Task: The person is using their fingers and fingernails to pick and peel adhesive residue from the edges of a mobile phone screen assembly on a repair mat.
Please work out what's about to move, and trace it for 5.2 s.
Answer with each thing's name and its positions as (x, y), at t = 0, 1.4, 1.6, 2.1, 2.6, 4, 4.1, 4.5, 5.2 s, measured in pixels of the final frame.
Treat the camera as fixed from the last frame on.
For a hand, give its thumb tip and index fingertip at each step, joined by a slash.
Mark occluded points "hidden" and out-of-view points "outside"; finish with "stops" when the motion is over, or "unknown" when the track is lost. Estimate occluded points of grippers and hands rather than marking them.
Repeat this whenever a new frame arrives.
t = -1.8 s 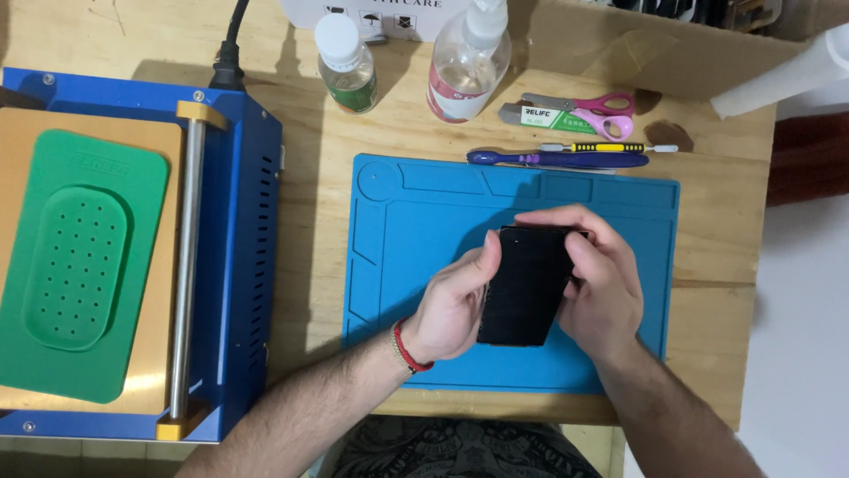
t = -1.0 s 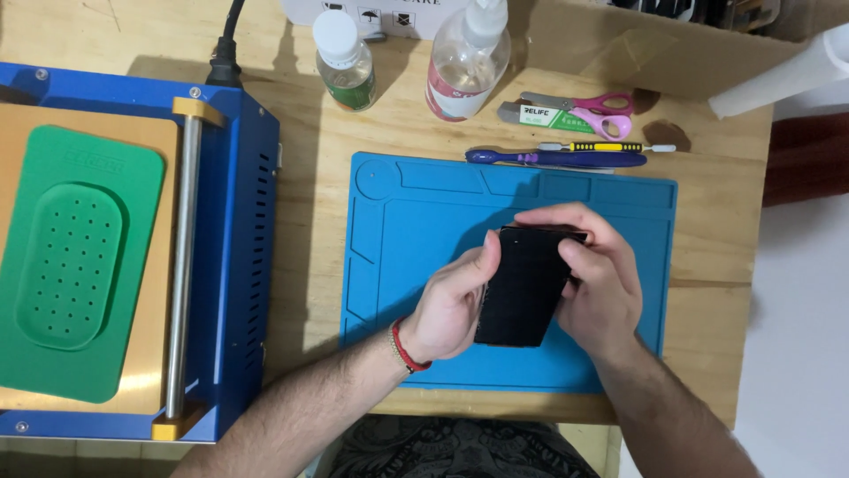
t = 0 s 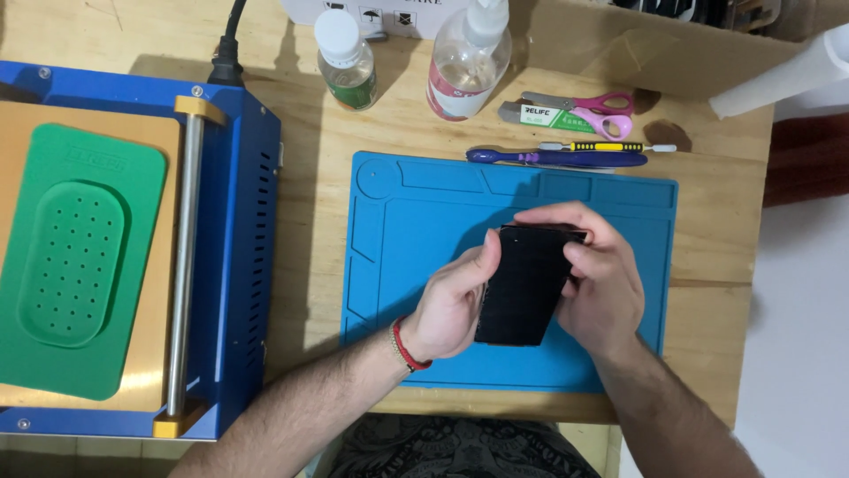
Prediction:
right hand: (570, 239)/(523, 207) (586, 225)/(538, 212) (561, 228)/(545, 223) (546, 236)/(528, 229) (548, 231)/(517, 227) (550, 240)/(522, 224) (546, 236)/(521, 221) (543, 234)/(522, 221) (550, 228)/(530, 222)

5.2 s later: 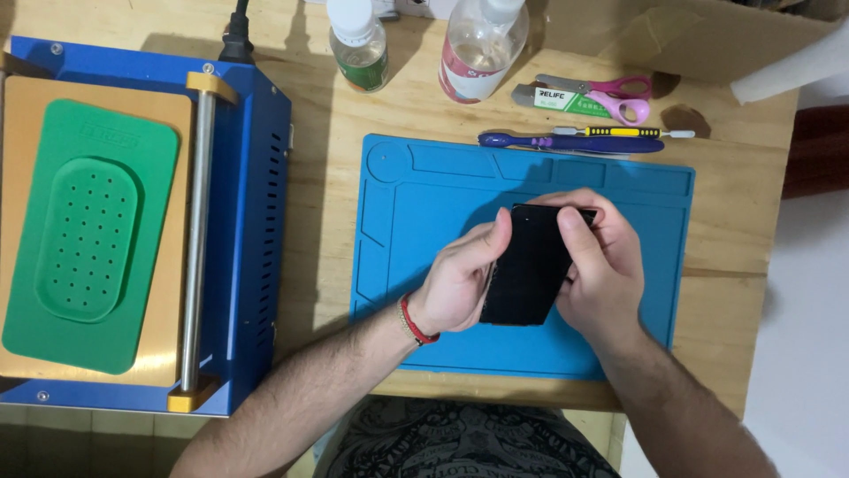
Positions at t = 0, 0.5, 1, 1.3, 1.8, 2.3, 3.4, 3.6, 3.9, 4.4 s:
left hand: (509, 217)/(559, 228) (512, 218)/(563, 223) (522, 226)/(569, 219) (521, 227)/(565, 219) (526, 231)/(569, 222) (524, 234)/(566, 222) (525, 234)/(566, 217) (532, 239)/(574, 223) stops
right hand: (565, 212)/(544, 207) (564, 219)/(541, 209) (568, 223)/(545, 211) (565, 225)/(540, 214) (566, 220)/(549, 211) (563, 222)/(546, 217) (555, 226)/(548, 221) (562, 224)/(553, 226) (559, 224)/(555, 230) (541, 231)/(554, 231)

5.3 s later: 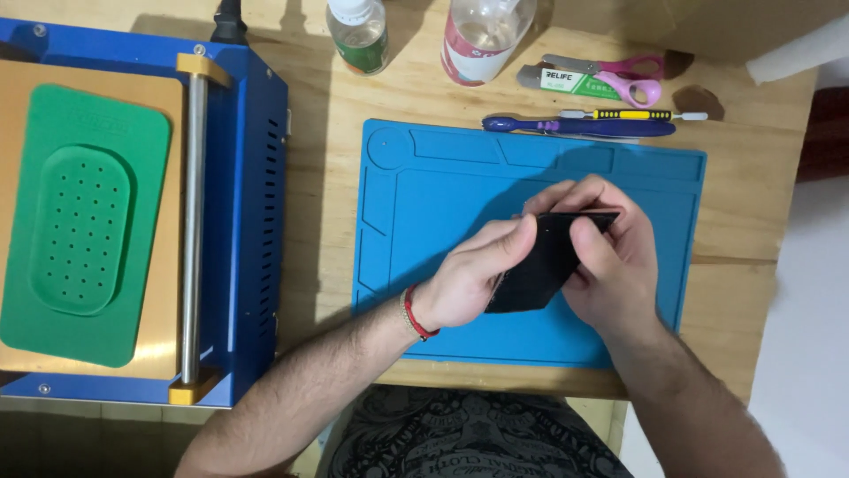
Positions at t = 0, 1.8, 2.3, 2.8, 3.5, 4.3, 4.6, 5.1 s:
left hand: (533, 229)/(579, 208) (554, 221)/(593, 195) (551, 216)/(591, 196) (551, 225)/(591, 203) (551, 229)/(590, 206) (546, 226)/(588, 198) (546, 225)/(594, 207) (543, 230)/(590, 211)

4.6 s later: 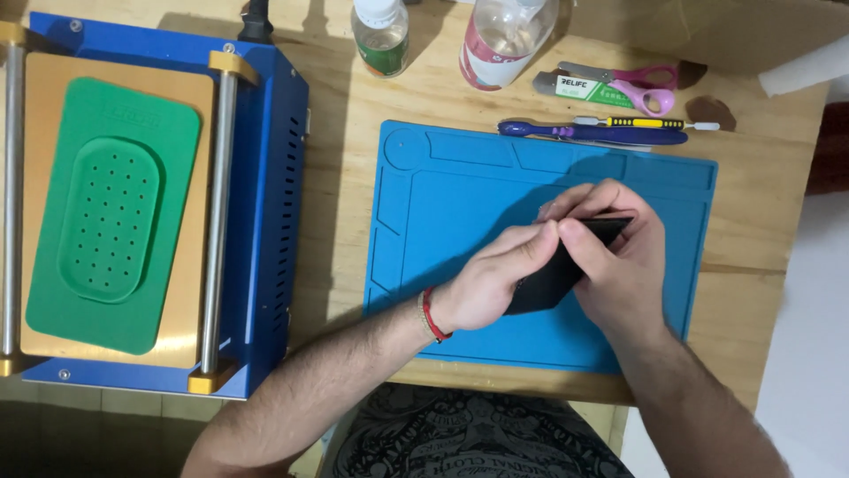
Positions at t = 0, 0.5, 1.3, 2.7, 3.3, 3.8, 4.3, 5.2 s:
black phone screen assembly: (556, 268) (553, 265) (556, 264) (552, 257) (552, 268) (561, 291) (556, 302) (554, 296)
left hand: (557, 228)/(605, 212) (554, 233)/(601, 215) (557, 221)/(606, 216) (537, 213)/(591, 225) (554, 220)/(603, 214) (575, 244)/(612, 225) (583, 256)/(610, 247) (576, 235)/(605, 251)
right hand: (562, 223)/(580, 223) (556, 225)/(579, 221) (574, 220)/(579, 220) (605, 207)/(570, 187) (592, 205)/(592, 213) (603, 241)/(603, 232) (596, 250)/(605, 235) (629, 222)/(623, 231)

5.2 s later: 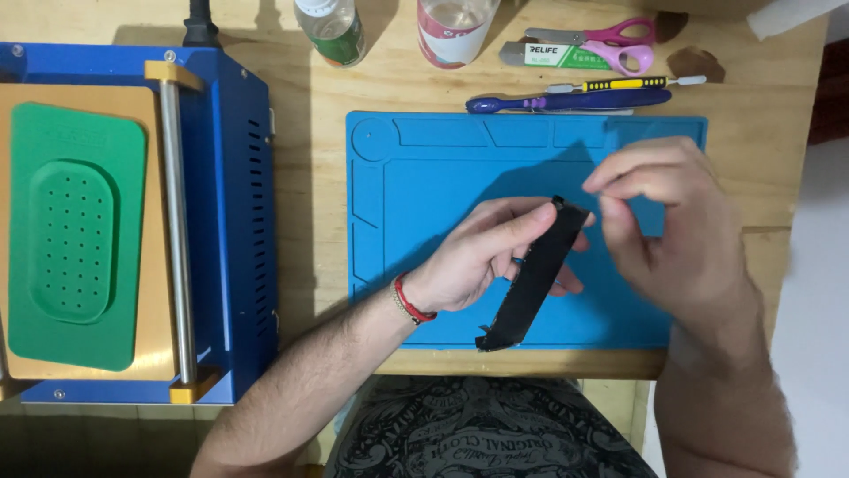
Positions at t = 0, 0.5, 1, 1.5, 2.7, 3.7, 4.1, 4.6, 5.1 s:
left hand: (549, 211)/(586, 224) (539, 210)/(582, 224) (554, 243)/(581, 222) (540, 224)/(587, 204) (554, 245)/(582, 211) (534, 218)/(583, 220) (532, 224)/(582, 232) (542, 250)/(576, 246) (555, 239)/(587, 231)
right hand: (605, 192)/(601, 202) (580, 189)/(560, 204) (603, 198)/(581, 220) (600, 195)/(656, 199) (579, 219)/(589, 208) (593, 207)/(634, 236) (585, 213)/(587, 210) (598, 218)/(576, 217) (624, 195)/(595, 210)

